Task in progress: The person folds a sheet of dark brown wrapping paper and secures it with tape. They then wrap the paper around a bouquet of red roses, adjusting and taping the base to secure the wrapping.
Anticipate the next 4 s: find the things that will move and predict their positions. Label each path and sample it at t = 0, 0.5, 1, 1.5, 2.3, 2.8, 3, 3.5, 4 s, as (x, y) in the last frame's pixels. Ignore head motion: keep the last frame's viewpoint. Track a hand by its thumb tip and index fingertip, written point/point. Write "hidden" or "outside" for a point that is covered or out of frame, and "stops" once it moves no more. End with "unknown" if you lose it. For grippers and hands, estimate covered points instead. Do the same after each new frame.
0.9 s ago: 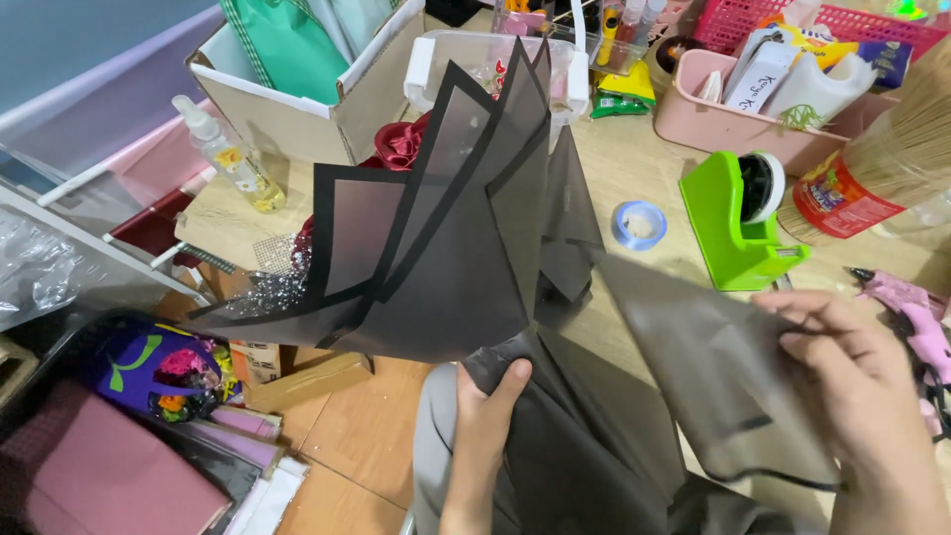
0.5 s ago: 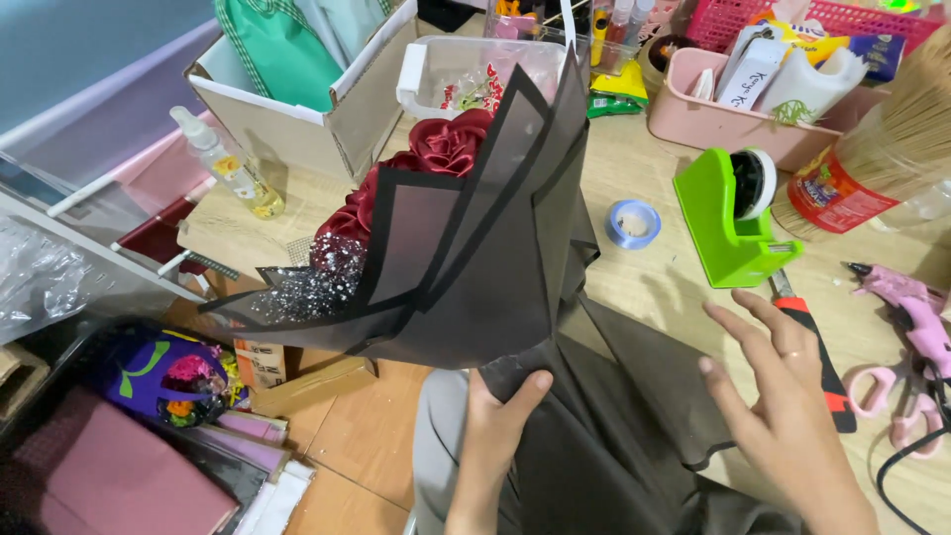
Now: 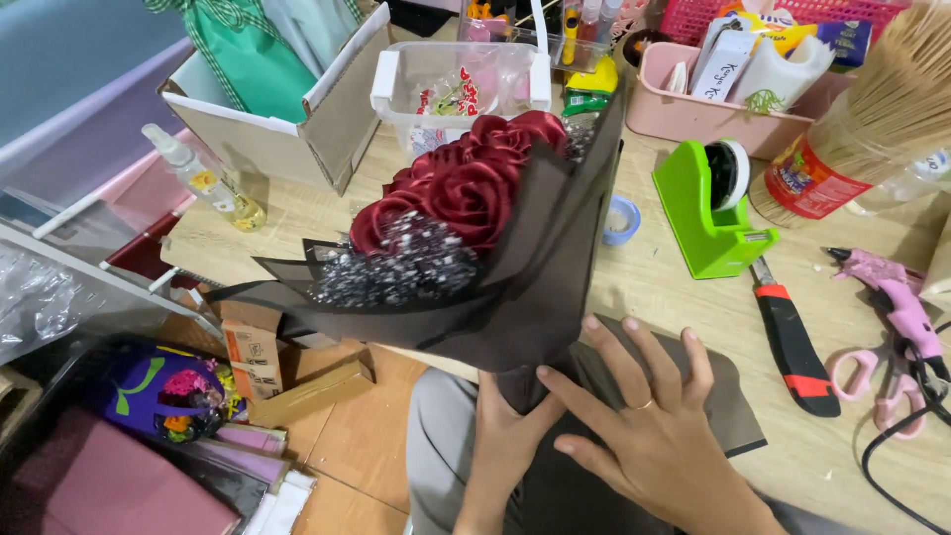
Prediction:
red rose bouquet in dark wrapping: (475, 260) (498, 278) (494, 273) (500, 276) (476, 297) (474, 293) (479, 285) (479, 279) (470, 280)
folded dark brown wrapping paper sheet: (691, 389) (730, 385) (720, 392) (670, 414) (683, 417) (677, 423) (672, 421) (660, 395) (646, 391)
left hand: (566, 382)/(519, 327) (575, 393)/(525, 339) (576, 385)/(520, 332) (598, 384)/(550, 333) (614, 406)/(559, 341) (602, 396)/(549, 338) (596, 394)/(538, 332) (591, 389)/(530, 337) (592, 388)/(536, 340)
right hand: (554, 442)/(546, 373) (662, 345)/(646, 313) (691, 354)/(690, 344) (654, 400)/(649, 362) (597, 449)/(605, 381) (595, 455)/(600, 382) (612, 457)/(605, 375) (699, 382)/(689, 372) (635, 415)/(634, 410)

